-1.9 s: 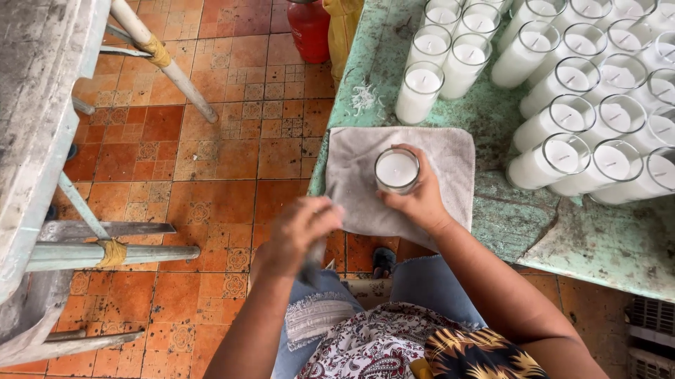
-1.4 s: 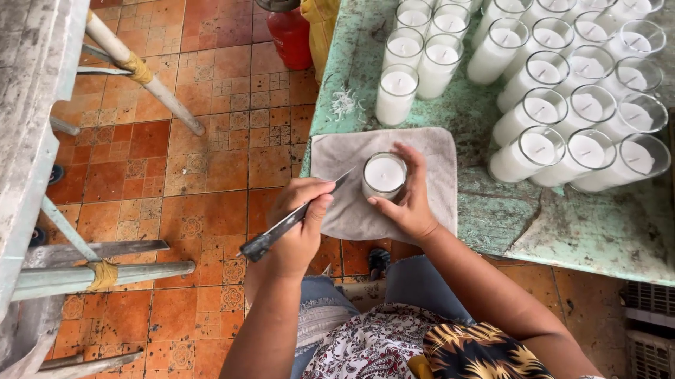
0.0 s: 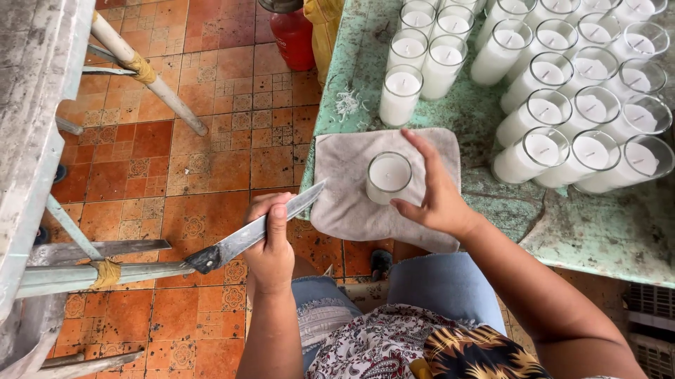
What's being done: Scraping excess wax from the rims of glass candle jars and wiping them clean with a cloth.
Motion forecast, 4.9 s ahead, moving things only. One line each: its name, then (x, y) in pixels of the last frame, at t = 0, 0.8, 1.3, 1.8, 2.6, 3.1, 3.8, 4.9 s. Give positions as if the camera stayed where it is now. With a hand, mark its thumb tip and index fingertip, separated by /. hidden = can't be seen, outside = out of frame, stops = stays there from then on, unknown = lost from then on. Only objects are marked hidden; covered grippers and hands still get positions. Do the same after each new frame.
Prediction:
white candle in glass jar: (388, 178) (388, 178) (388, 178) (365, 193) (386, 186) (387, 188) (387, 188) (353, 220)
black-handled knife: (256, 230) (273, 217) (274, 219) (321, 235) (315, 262) (277, 242) (250, 246) (304, 271)
left hand: (277, 206)/(287, 199) (302, 185)/(308, 177) (300, 197)/(308, 189) (354, 210)/(353, 200) (345, 245)/(344, 236) (302, 220)/(308, 213) (270, 221)/(279, 214) (324, 256)/(330, 246)
right hand: (394, 201)/(411, 132) (408, 210)/(438, 173) (369, 216)/(409, 146) (352, 213)/(368, 171) (361, 213)/(387, 161) (376, 212)/(394, 174) (385, 260)/(376, 254) (377, 237)/(341, 219)

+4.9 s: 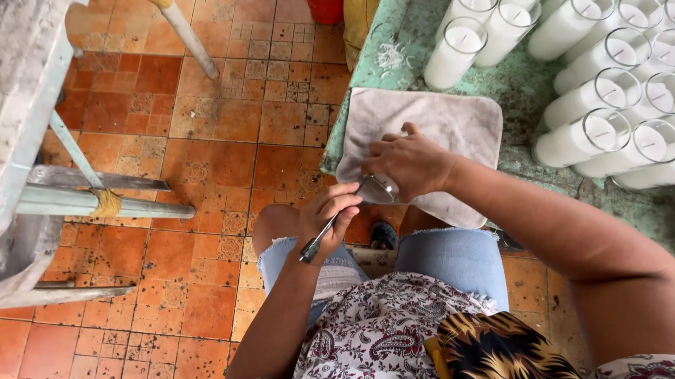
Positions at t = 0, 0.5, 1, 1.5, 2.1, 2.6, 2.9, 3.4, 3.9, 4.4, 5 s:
white candle in glass jar: (384, 179) (385, 182) (385, 182) (385, 183) (395, 174) (400, 178) (401, 179) (403, 181) (407, 176) (415, 179) (408, 181)
black-handled knife: (332, 221) (332, 239) (334, 238) (333, 236) (327, 227) (335, 232) (339, 231) (338, 224) (341, 205) (291, 196) (340, 222)
left hand: (356, 208)/(363, 199) (361, 216)/(364, 214) (360, 215)/(363, 210) (359, 217)/(362, 212) (348, 211)/(359, 214) (353, 213)/(362, 217) (358, 214)/(366, 219) (356, 206)/(366, 211) (339, 190)/(355, 197) (302, 178)/(317, 178) (356, 206)/(364, 207)
right hand: (405, 200)/(369, 176) (410, 195)/(368, 178) (409, 195)/(373, 177) (410, 198)/(370, 178) (406, 205)/(373, 175) (395, 199)/(377, 176) (392, 199)/(378, 176) (387, 200)/(378, 176) (386, 209)/(381, 174) (395, 196)/(408, 153) (387, 207)/(384, 174)

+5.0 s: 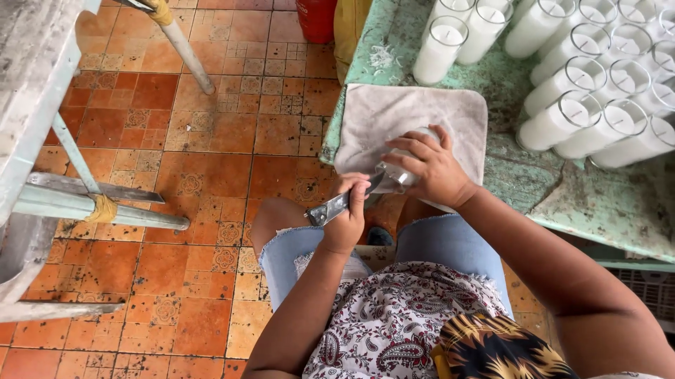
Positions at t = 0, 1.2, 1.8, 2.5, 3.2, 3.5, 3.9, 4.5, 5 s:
black-handled knife: (344, 200) (344, 198) (340, 193) (344, 208) (346, 197) (316, 190) (356, 223) (348, 207) (346, 197)
left hand: (359, 183)/(366, 186) (353, 184)/(362, 187) (335, 179)/(353, 188) (366, 188)/(370, 188) (354, 180)/(366, 188) (313, 175)/(324, 180) (372, 218)/(380, 210) (370, 191)/(377, 186) (357, 184)/(367, 182)

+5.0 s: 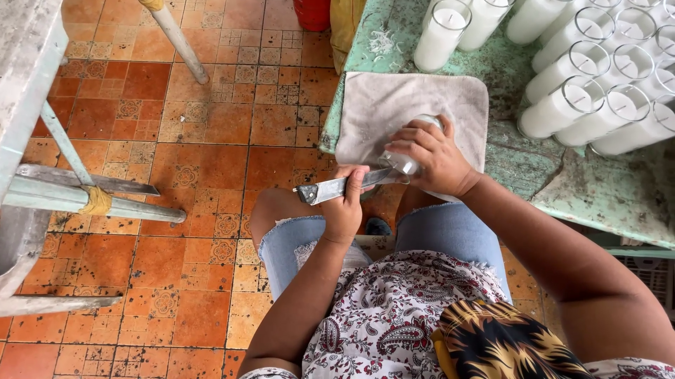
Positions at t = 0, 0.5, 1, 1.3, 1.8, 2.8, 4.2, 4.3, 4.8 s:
white candle in glass jar: (409, 148) (413, 152) (413, 151) (414, 151) (412, 152) (456, 114) stops
black-handled knife: (346, 185) (348, 186) (345, 184) (343, 185) (344, 182) (356, 198) (557, 169) (554, 165) (573, 158)
left hand: (358, 171)/(367, 170) (358, 170)/(365, 162) (356, 169)/(363, 161) (351, 168)/(357, 160) (351, 168)/(358, 161) (366, 186)/(375, 174) (400, 199)/(404, 181) (392, 198)/(396, 182) (345, 178)/(323, 162)
right hand: (391, 185)/(387, 146) (396, 182)/(393, 152) (394, 183)/(393, 151) (395, 183)/(393, 151) (395, 184)/(394, 152) (431, 129)/(473, 93) (559, 208)/(553, 197) (536, 209)/(547, 190) (497, 170)/(528, 133)

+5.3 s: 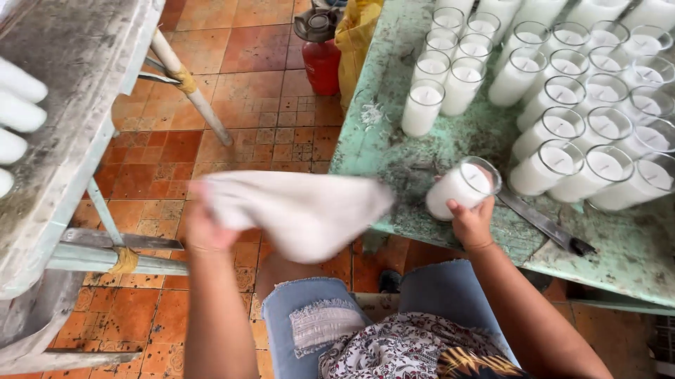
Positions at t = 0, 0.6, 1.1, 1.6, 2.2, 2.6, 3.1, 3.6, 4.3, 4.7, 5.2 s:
white candle in glass jar: (462, 188) (453, 188) (446, 191) (417, 206) (407, 233) (398, 254) (387, 284) (401, 316) (398, 302) (387, 280) (388, 275)
light gray cloth: (295, 208) (228, 205) (261, 179) (307, 234) (388, 245) (395, 268) (346, 249) (383, 282) (359, 289) (352, 280) (341, 278)
left hand: (235, 178)/(252, 185) (220, 176)/(223, 182) (234, 196)/(232, 201) (298, 227)/(294, 237) (409, 250)/(383, 236) (392, 248)/(383, 245) (318, 229)/(324, 229) (394, 281)/(399, 267) (372, 266)/(373, 253) (361, 250)/(359, 235) (361, 251)/(353, 242)
right hand: (436, 192)/(467, 166) (428, 201)/(451, 164) (424, 203)/(447, 168) (402, 234)/(416, 186) (370, 265)/(385, 232) (371, 266)/(377, 229) (392, 302)/(365, 275) (421, 315)/(364, 320) (400, 317)/(378, 294) (416, 264)/(373, 290) (410, 290)/(385, 259)

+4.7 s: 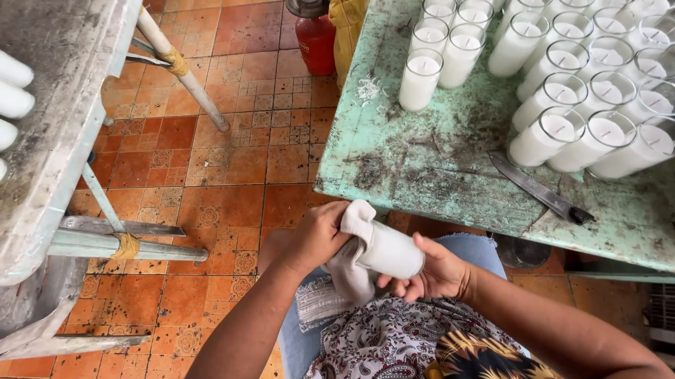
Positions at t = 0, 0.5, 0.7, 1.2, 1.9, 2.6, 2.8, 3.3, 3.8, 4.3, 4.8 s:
white candle in glass jar: (388, 251) (389, 245) (392, 235) (398, 244) (399, 240) (399, 235) (401, 238) (400, 240) (401, 231) (404, 231) (415, 260)
light gray cloth: (353, 251) (342, 247) (349, 246) (355, 242) (347, 253) (342, 236) (350, 248) (352, 239) (350, 244) (353, 226) (364, 238)
left hand: (362, 221)/(359, 207) (361, 221)/(353, 213) (357, 212)/(352, 209) (366, 228)/(356, 222) (359, 215)/(349, 215) (360, 214)/(350, 204) (363, 212)/(356, 210) (367, 228)/(368, 203) (358, 206)/(355, 198) (363, 208)/(356, 188) (372, 227)/(369, 210)
right hand: (417, 234)/(374, 262) (411, 259)/(385, 231) (398, 272)/(397, 210) (430, 219)/(389, 243) (413, 277)/(414, 211) (421, 264)/(405, 203) (410, 273)/(415, 218) (428, 224)/(397, 218) (413, 271)/(425, 207) (408, 269)/(423, 214) (461, 248)/(390, 253)

